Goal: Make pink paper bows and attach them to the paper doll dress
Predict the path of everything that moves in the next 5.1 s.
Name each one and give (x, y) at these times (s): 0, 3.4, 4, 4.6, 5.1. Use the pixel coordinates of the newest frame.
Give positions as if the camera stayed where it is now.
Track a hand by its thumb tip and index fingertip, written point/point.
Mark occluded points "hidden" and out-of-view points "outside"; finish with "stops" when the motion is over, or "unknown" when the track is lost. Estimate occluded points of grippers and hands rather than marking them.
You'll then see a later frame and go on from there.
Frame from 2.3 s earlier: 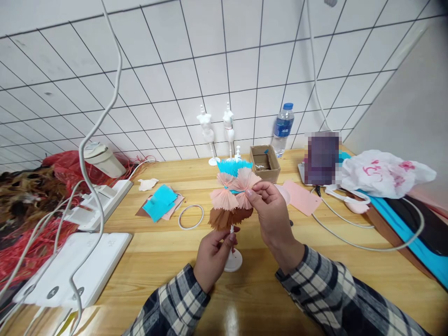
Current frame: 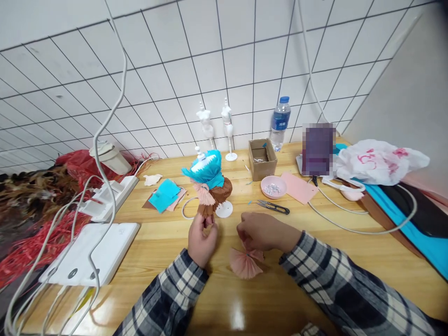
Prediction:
small mannequin with blue and brown paper dress: (212, 183) (234, 198) (227, 191) (233, 193) (232, 193)
pleated pink paper bow: (246, 259) (243, 195) (230, 188) (245, 187) (245, 188)
left hand: (214, 224)/(213, 223) (240, 220)/(244, 224) (240, 216)/(241, 233) (237, 216)/(237, 196) (233, 213)/(237, 195)
right hand: (251, 245)/(246, 241) (241, 187)/(248, 173) (238, 210)/(231, 191) (238, 208)/(232, 198) (242, 215)/(234, 208)

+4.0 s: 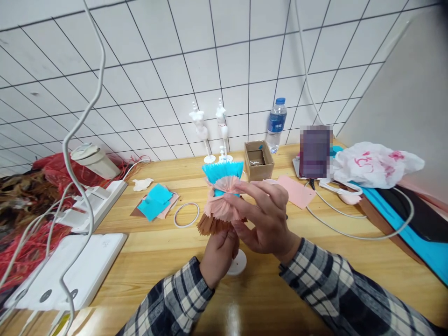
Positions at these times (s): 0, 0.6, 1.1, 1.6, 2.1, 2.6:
small mannequin with blue and brown paper dress: (223, 198) (228, 200) (228, 200) (237, 203) (224, 198) (222, 198)
pleated pink paper bow: (225, 198) (241, 196) (241, 198) (251, 211) (237, 196) (234, 197)
left hand: (237, 226)/(238, 244) (233, 225)/(233, 203) (229, 223)/(233, 202) (233, 228)/(242, 218) (225, 222)/(230, 226) (229, 222)/(232, 230)
right hand: (234, 221)/(226, 201) (234, 219)/(227, 208) (239, 228)/(230, 221) (247, 192)/(247, 190) (255, 203)/(252, 204) (250, 208)/(238, 199)

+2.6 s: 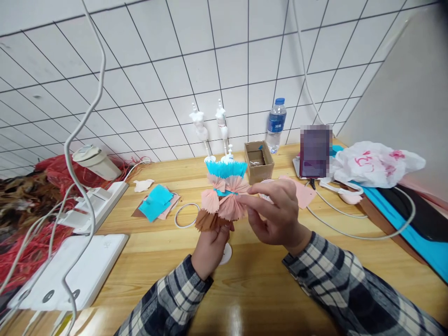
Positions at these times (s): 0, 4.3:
small mannequin with blue and brown paper dress: (223, 198) (216, 176)
left hand: (229, 222)/(232, 230) (229, 205)/(223, 188)

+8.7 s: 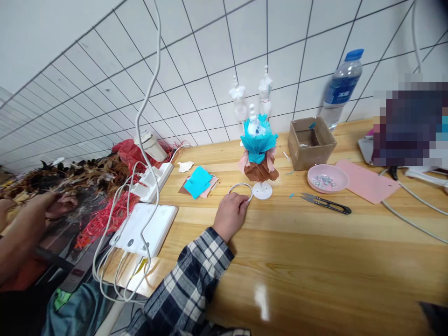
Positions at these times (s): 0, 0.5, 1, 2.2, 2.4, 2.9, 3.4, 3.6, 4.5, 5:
long pink paper sheet: (210, 188) (210, 188) (209, 183) (271, 226) (270, 239) (275, 229) (263, 220) (255, 216) (272, 236) (256, 220)
black thread snips: (327, 203) (327, 203) (327, 203) (327, 203) (327, 203) (327, 203) (321, 209) (319, 211) (332, 235) (304, 248)
folded blue paper: (198, 182) (198, 182) (198, 178) (181, 192) stops
left hand: (247, 202)/(250, 201) (248, 204)/(251, 202) (205, 188)/(202, 187) (275, 236)/(270, 203) (280, 260)/(282, 223) (264, 219)/(250, 229) (256, 210)/(248, 222) (249, 209)/(242, 220) (268, 243)/(253, 238) (252, 227)/(250, 227)

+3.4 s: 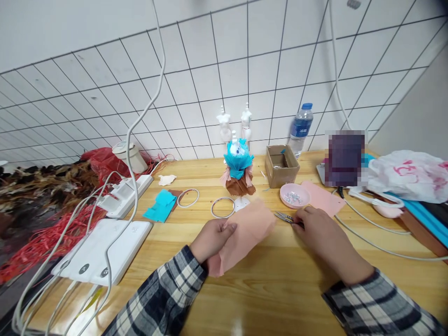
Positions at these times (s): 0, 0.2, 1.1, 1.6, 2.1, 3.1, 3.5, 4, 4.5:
long pink paper sheet: (243, 234) (236, 231) (250, 250) (236, 234) (241, 238) stops
black thread snips: (288, 219) (287, 221) (290, 233) (271, 248) (261, 260) (261, 251) (260, 250) (263, 257) (262, 254)
left hand: (236, 224)/(228, 237) (230, 223)/(222, 235) (246, 257)/(233, 254) (232, 240)/(230, 242) (238, 241)/(241, 236) (242, 241)/(244, 231) (241, 240)/(244, 228) (240, 238)/(244, 226) (240, 241)/(245, 229)
right hand: (296, 222)/(297, 226) (295, 227)/(292, 226) (274, 224)/(281, 233) (263, 247)/(262, 252) (256, 248)/(259, 268) (258, 246)/(260, 261) stops

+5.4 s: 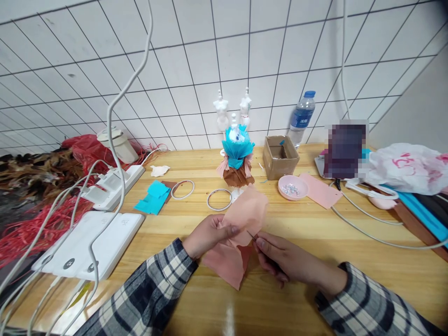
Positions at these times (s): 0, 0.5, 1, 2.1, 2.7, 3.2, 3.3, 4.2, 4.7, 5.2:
long pink paper sheet: (237, 234) (238, 235) (235, 234) (231, 242) (234, 247) (235, 247) (235, 248) (236, 241) stops
black thread snips: (263, 248) (265, 249) (265, 247) (265, 244) (263, 240) (260, 237) (259, 236) (255, 236) stops
left hand: (239, 226)/(246, 232) (237, 219)/(243, 234) (235, 218)/(243, 230) (237, 227)/(242, 227) (242, 238)/(247, 233) (242, 238)/(248, 234) (240, 232)/(247, 230) (243, 235)/(245, 225) stops
right hand: (256, 239)/(260, 256) (258, 235)/(258, 253) (258, 236)/(263, 253) (259, 231)/(260, 251) (257, 233)/(260, 251) (258, 231)/(261, 250) (258, 231)/(262, 250) (254, 235)/(240, 235) (254, 236)/(245, 243) (254, 237)/(241, 238)

